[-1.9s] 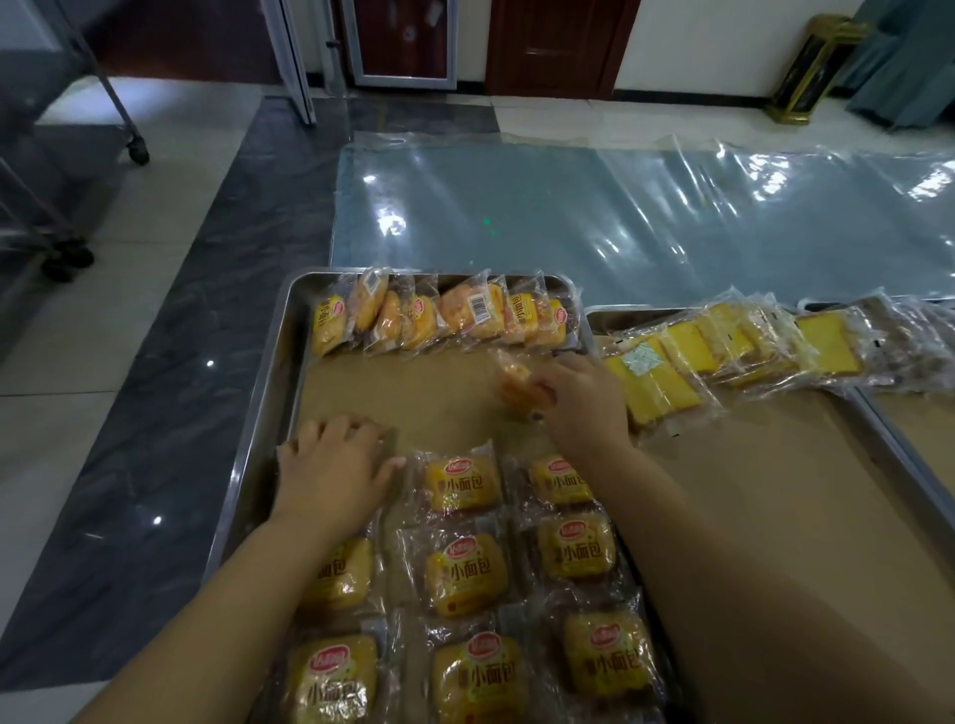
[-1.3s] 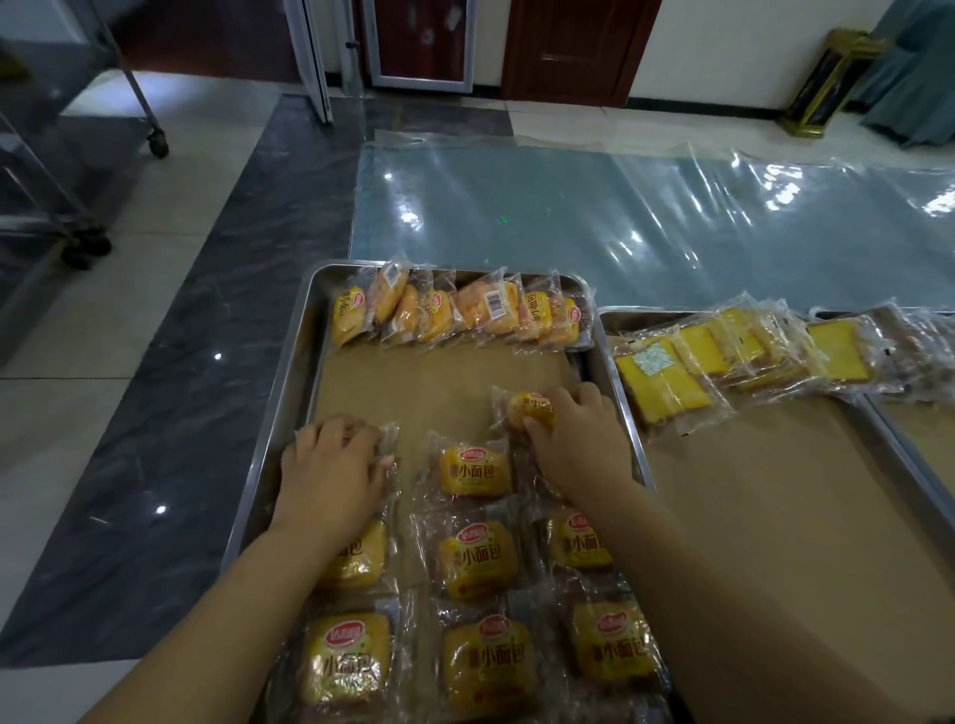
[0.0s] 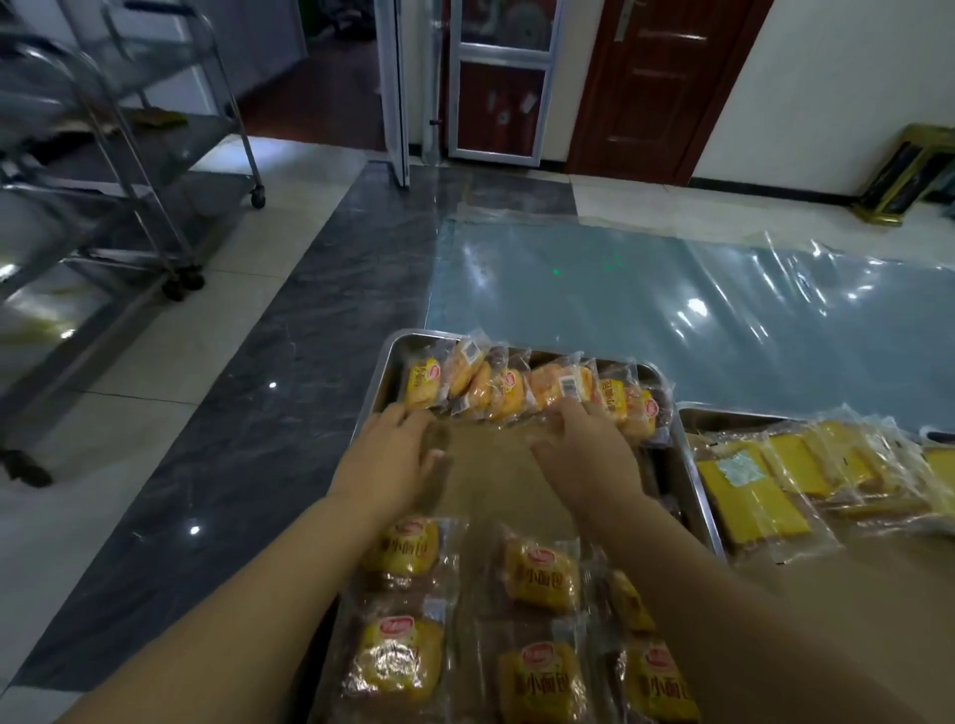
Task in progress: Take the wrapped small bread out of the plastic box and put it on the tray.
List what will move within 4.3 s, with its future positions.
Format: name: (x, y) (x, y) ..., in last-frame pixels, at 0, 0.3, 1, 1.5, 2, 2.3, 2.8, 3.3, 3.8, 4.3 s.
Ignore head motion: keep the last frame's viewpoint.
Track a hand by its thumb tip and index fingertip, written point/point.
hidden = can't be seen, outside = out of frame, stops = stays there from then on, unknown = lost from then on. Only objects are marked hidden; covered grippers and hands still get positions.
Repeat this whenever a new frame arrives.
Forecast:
wrapped small bread: (424, 381) (422, 373) (425, 415) (443, 452) (440, 450) (438, 451) (438, 460) (437, 481) (433, 489) (433, 489)
wrapped small bread: (464, 363) (464, 360) (506, 367) (532, 474) (525, 469) (514, 461) (517, 456) (517, 498) (527, 492) (527, 492)
wrapped small bread: (476, 390) (476, 390) (476, 390) (476, 390) (476, 390) (476, 390) (476, 390) (476, 390) (476, 382) (453, 381)
left hand: (441, 445)/(437, 411) (445, 409)/(442, 379) (438, 449)/(447, 416) (440, 467)/(449, 435) (449, 467)/(441, 429) (444, 470)/(439, 429) (443, 472)/(441, 436) (441, 490)/(453, 458) (486, 422)/(483, 369) (444, 375)/(446, 354)
right hand: (535, 432)/(546, 401) (476, 359)/(494, 347) (532, 343)/(531, 344) (539, 481)/(537, 462) (538, 477)/(531, 442) (504, 463)/(521, 434) (514, 463)/(520, 428) (536, 517)/(497, 470) (517, 401)/(522, 397) (544, 383)/(536, 384)

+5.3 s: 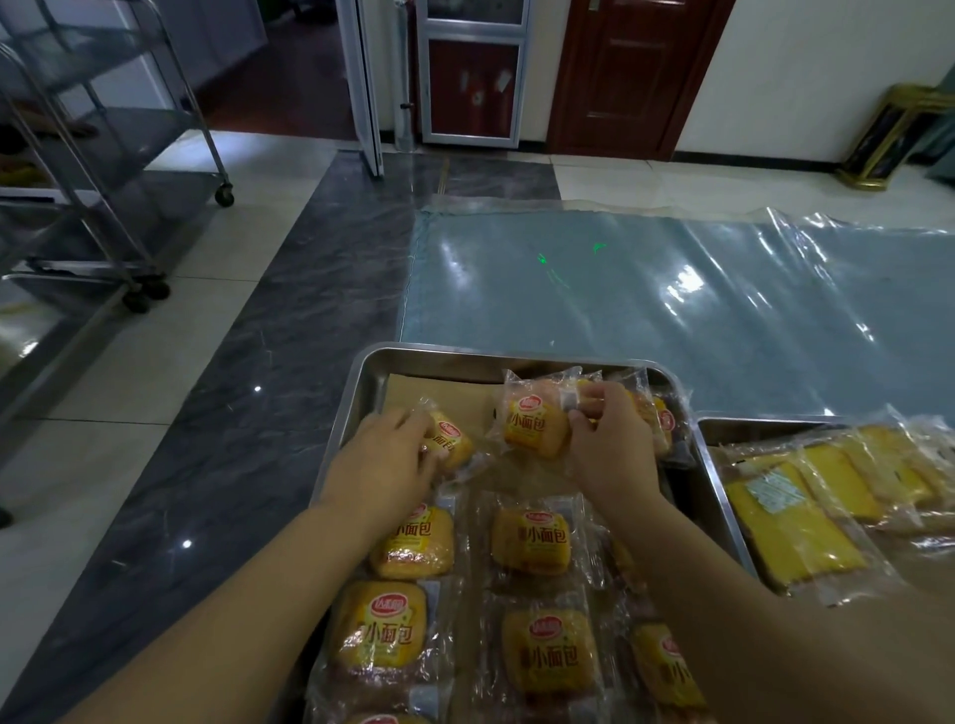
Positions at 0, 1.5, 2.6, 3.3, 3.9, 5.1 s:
wrapped small bread: (445, 440) (439, 453) (402, 455) stops
wrapped small bread: (534, 419) (426, 394) (421, 401) stops
wrapped small bread: hidden (526, 407) (516, 430) (551, 459) (541, 471) (544, 472)
wrapped small bread: (602, 422) (602, 422) (602, 422) (565, 406) (548, 409) (520, 406)
left hand: (445, 443)/(437, 430) (452, 447)/(443, 391) (476, 455)/(478, 404) (515, 476)/(532, 439) (514, 469)/(524, 457) (520, 481)/(521, 445)
right hand: (575, 408)/(578, 388) (541, 394)/(539, 366) (551, 456)/(551, 421) (589, 408)/(576, 404) (581, 417)/(578, 423) (571, 408)/(570, 428)

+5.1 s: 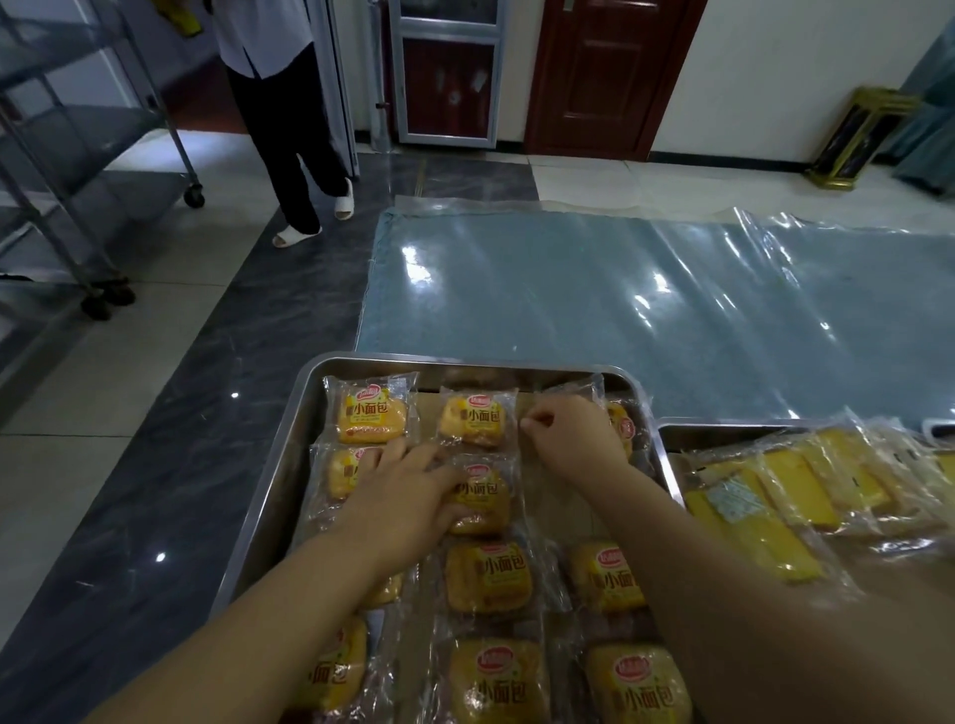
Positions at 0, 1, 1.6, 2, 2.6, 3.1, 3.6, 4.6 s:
wrapped small bread: (488, 576) (488, 576) (488, 576) (488, 576) (488, 576) (488, 576) (517, 578) (488, 575)
wrapped small bread: (477, 497) (542, 488) (542, 488) (542, 488) (542, 488) (542, 488) (510, 507) (487, 498)
wrapped small bread: (475, 419) (475, 419) (475, 419) (475, 419) (490, 425) stops
wrapped small bread: hidden (585, 430) (608, 492) (589, 492) (589, 492) (589, 492) (599, 488) (595, 501)
wrapped small bread: (621, 428) (625, 424) (653, 402) (584, 414) (575, 432) (573, 425) (582, 430) (582, 430)
wrapped small bread: (497, 681) (497, 681) (497, 681) (497, 681) (497, 681) (497, 681) (497, 681) (518, 681)
wrapped small bread: (637, 684) (637, 684) (637, 684) (637, 684) (637, 684) (637, 684) (637, 684) (614, 682)
left hand: (472, 498)/(476, 458) (560, 451)/(583, 405) (566, 486)/(603, 471) (507, 456)/(519, 449) (506, 461)/(501, 409) (515, 450)/(516, 404) (538, 558)/(521, 487) (543, 717)/(551, 626)
right hand: (528, 418)/(527, 439) (643, 421)/(647, 408) (696, 392)/(694, 374) (616, 386)/(587, 373) (558, 454)/(554, 411) (563, 441)/(560, 401) (570, 548)/(573, 481) (632, 692)/(621, 630)

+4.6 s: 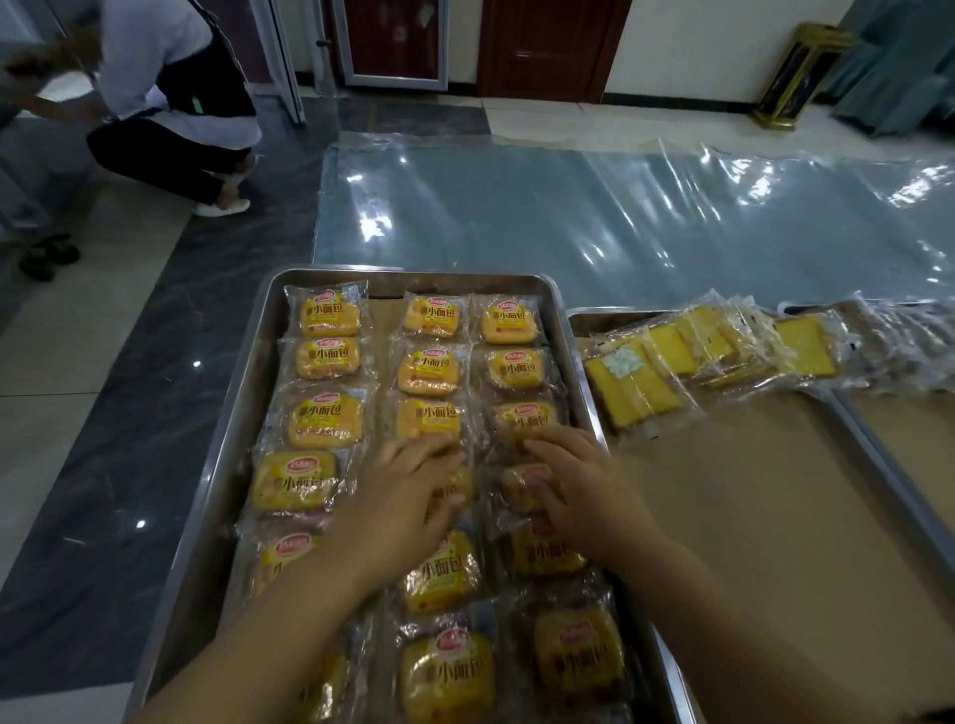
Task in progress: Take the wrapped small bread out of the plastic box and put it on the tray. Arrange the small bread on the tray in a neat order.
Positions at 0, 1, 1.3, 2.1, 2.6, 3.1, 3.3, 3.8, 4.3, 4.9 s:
left hand: (464, 488)/(471, 437) (466, 546)/(463, 486) (487, 636)/(473, 553) (489, 681)/(482, 601) outside/(479, 688) (391, 695)/(383, 630) (324, 591)/(311, 525) (342, 559)/(330, 483) (487, 529)/(486, 485) (688, 453)/(678, 422)
right hand: (530, 476)/(524, 441) (533, 541)/(531, 474) (534, 622)/(532, 544) (559, 674)/(551, 591) outside/(554, 663) (549, 719)/(536, 638) (486, 661)/(485, 599) (450, 629)/(450, 573) (624, 541)/(620, 517) (760, 389)/(759, 389)

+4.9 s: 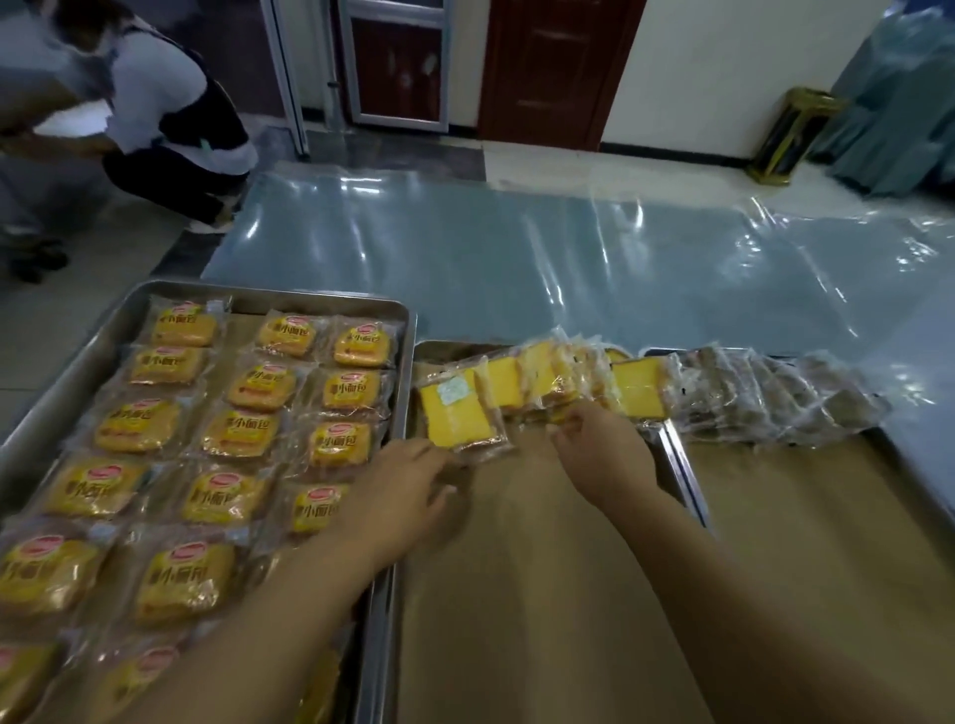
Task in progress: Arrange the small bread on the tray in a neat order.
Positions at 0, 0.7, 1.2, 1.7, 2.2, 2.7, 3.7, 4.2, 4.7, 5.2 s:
wrapped yellow toast slice: (455, 411) (462, 403) (480, 439) (486, 589) (489, 589) (465, 692) hidden hidden (447, 712) (447, 712)
wrapped yellow toast slice: (503, 382) (511, 379) (563, 450) (599, 581) (585, 584) (611, 678) hidden hidden (620, 699) (620, 699)
wrapped yellow toast slice: (545, 370) (545, 370) (545, 370) (545, 370) (545, 370) (545, 370) (526, 371) (515, 384) (498, 445) (497, 548)
wrapped yellow toast slice: hidden hidden hidden (560, 394) (560, 394) (560, 394) (568, 375) (560, 381) (574, 441) (594, 528)
left hand: (457, 482)/(462, 451) (469, 445)/(477, 414) (443, 430)/(447, 419) (455, 600)/(451, 535) (521, 616)/(512, 551) outside/(503, 667) (526, 418)/(523, 376) (504, 411)/(507, 377) (475, 428)/(476, 410) (482, 547)/(468, 511)
right hand: (553, 424)/(561, 425) (523, 385)/(534, 394) (612, 446)/(622, 448) (675, 605)/(681, 589) (619, 620)/(603, 553) outside/(634, 656) (585, 385)/(595, 374) (590, 390)/(592, 395) (642, 437)/(635, 431) (674, 543)/(679, 540)

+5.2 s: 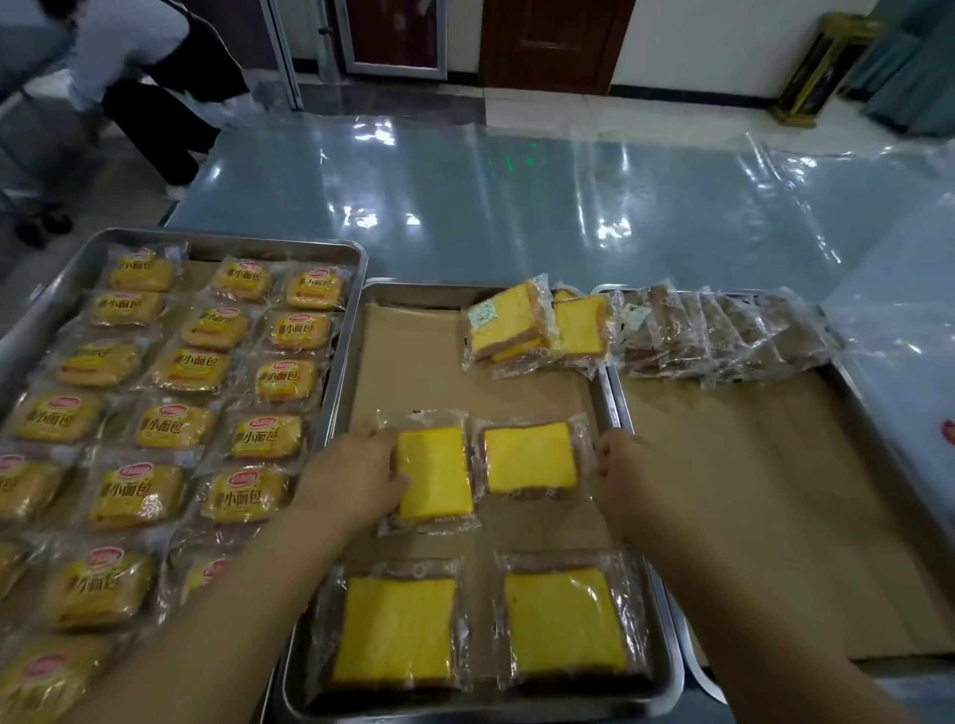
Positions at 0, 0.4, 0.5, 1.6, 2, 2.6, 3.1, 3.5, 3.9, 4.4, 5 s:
wrapped yellow toast slice: (431, 473) (435, 468) (433, 465) (407, 491) (410, 506) stops
wrapped yellow toast slice: (528, 457) (528, 456) (539, 454) (549, 502) (551, 510) stops
wrapped yellow toast slice: (503, 318) (503, 318) (503, 318) (503, 318) (503, 318) (508, 310) (478, 310) (435, 379) (434, 394) (429, 393) (428, 400)
wrapped yellow toast slice: (521, 348) (521, 348) (521, 348) (521, 348) (521, 348) (524, 340) (525, 328) (531, 341) (537, 363) (540, 412) (534, 420)
left hand: (409, 469)/(401, 438) (439, 489)/(445, 455) (441, 482)/(442, 454) (434, 524)/(423, 493) (452, 455)/(440, 438) (491, 361)/(501, 313) (462, 327)/(469, 316) (405, 372)/(402, 344) (438, 415)/(449, 383) (438, 414)/(430, 375) (461, 396)/(433, 374)
right hand: (596, 467)/(600, 464) (534, 484)/(520, 451) (543, 483)/(530, 449) (561, 539)/(547, 507) (562, 443)/(564, 419) (538, 343)/(558, 343) (555, 340)/(559, 330) (574, 343)/(569, 331) (595, 340)/(574, 334) (593, 373)/(589, 355) (588, 371)/(594, 347)

